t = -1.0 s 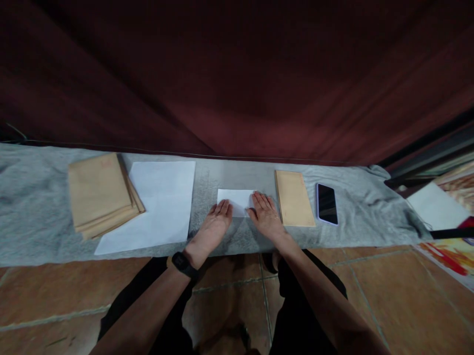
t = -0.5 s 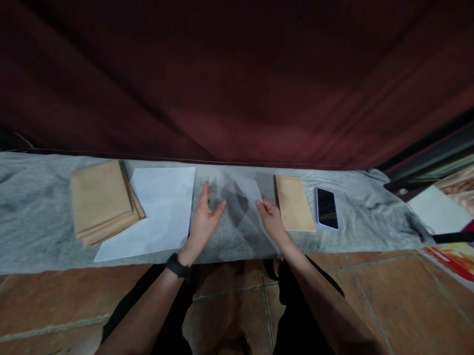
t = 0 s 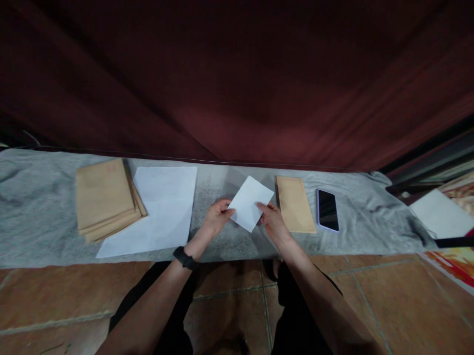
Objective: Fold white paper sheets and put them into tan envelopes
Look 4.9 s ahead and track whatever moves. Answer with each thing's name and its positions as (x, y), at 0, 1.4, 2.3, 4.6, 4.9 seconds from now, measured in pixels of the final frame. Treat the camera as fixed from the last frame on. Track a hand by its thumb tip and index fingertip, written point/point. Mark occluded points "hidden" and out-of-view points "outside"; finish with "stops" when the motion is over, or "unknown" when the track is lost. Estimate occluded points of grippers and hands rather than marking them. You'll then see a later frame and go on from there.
folded white paper: (250, 203) (241, 213) (240, 209) (238, 217) (238, 217)
tan envelope: (104, 193) (104, 193) (104, 193) (8, 200) (189, 188)
left hand: (237, 211)/(236, 209) (248, 222)/(242, 204) (238, 220)/(239, 204) (77, 207)/(55, 227) (204, 207)/(189, 218)
right hand: (257, 203)/(257, 202) (256, 215)/(256, 226) (240, 217)/(240, 204) (247, 214)/(250, 200) (240, 210)/(235, 199)

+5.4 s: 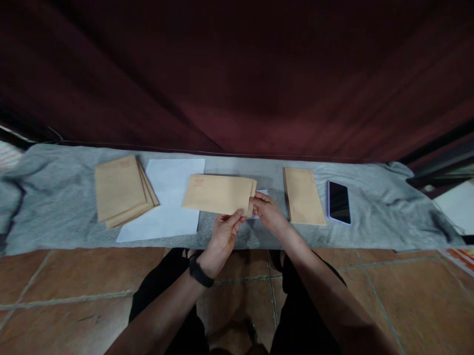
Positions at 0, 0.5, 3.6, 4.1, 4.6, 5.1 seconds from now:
folded white paper: (258, 196) (258, 196) (258, 196) (258, 205) (253, 204) (250, 205)
tan envelope: (218, 194) (225, 197) (239, 212) (219, 202) (209, 199) (208, 198)
left hand: (244, 212)/(236, 211) (257, 225)/(254, 217) (233, 224)/(251, 199) (219, 214)/(224, 185) (208, 213)/(207, 182) (208, 214)/(206, 183)

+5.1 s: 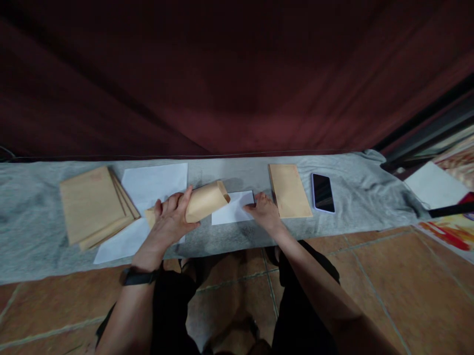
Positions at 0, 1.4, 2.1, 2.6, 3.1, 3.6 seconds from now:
folded white paper: (233, 208) (226, 210) (243, 188) (242, 196) (246, 196) hidden
tan envelope: (192, 205) (192, 205) (191, 205) (202, 207) (209, 208) (216, 207)
left hand: (195, 221)/(189, 189) (196, 221)/(189, 189) (197, 220)/(189, 187) (206, 224)/(203, 189) (213, 225)/(211, 190) (220, 226)/(218, 190)
right hand: (246, 206)/(255, 200) (240, 208)/(241, 201) (261, 189)/(262, 191) (249, 197)/(251, 203) (243, 199)/(242, 201) (243, 202)/(240, 206)

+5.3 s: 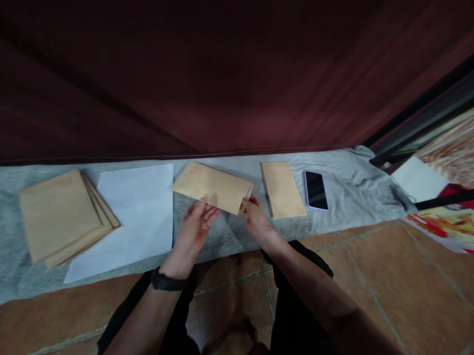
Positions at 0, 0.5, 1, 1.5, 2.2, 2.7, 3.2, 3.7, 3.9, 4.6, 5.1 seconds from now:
tan envelope: (213, 187) (208, 186) (210, 185) (218, 184) (222, 195) stops
left hand: (208, 200)/(203, 205) (215, 204)/(209, 204) (216, 205)/(211, 200) (217, 208)/(210, 199) (222, 218)/(212, 204) (214, 216)/(208, 208) (234, 178)/(236, 168) (237, 202)/(240, 188) (238, 216)/(241, 198) (234, 233)/(240, 218) (234, 235)/(238, 220)
right hand: (238, 200)/(240, 197) (234, 201)/(234, 201) (233, 202)/(234, 202) (238, 206)/(239, 208) (230, 213)/(230, 195) (232, 216)/(229, 201) (246, 206)/(233, 204) (247, 201)/(238, 203) (246, 201)/(238, 204) (244, 208)/(237, 210) (242, 208)/(234, 204)

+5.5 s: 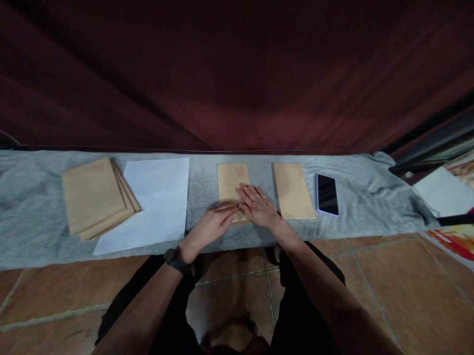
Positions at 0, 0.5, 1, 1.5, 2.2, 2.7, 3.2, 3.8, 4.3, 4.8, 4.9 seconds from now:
tan envelope: (234, 190) (236, 193) (236, 192) (237, 190) (236, 190) (237, 191) (236, 191) (235, 185) (242, 184) (232, 191) (232, 192)
left hand: (236, 216)/(243, 209) (241, 181)/(244, 171) (246, 199)/(250, 187) (246, 229)/(251, 210) (241, 217)/(247, 209) (234, 214)/(233, 197) (228, 215)/(220, 207) (238, 208)/(231, 213) (243, 214)/(240, 210) unknown
right hand: (240, 206)/(236, 191) (244, 210)/(237, 197) (253, 199)/(246, 201) (256, 202)/(247, 204) (254, 213)/(248, 210) (235, 234)/(233, 214) (234, 237)/(239, 212) (246, 213)/(242, 197) (247, 201)/(240, 206) (251, 210)/(250, 201) (253, 210)/(249, 201)

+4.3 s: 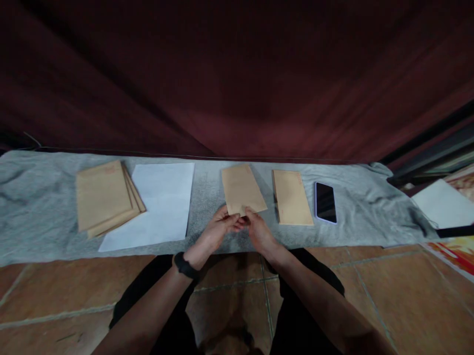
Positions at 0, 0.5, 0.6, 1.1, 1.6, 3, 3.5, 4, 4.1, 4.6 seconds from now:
tan envelope: (243, 189) (233, 196) stops
right hand: (247, 205)/(240, 210) (251, 214)/(250, 206) (252, 215)/(250, 206) (234, 236)/(236, 214) (238, 232)/(236, 215) (238, 228)/(232, 218) (241, 236)/(237, 216) (243, 241)/(242, 218) (244, 241)/(244, 218) (252, 226)/(250, 215)

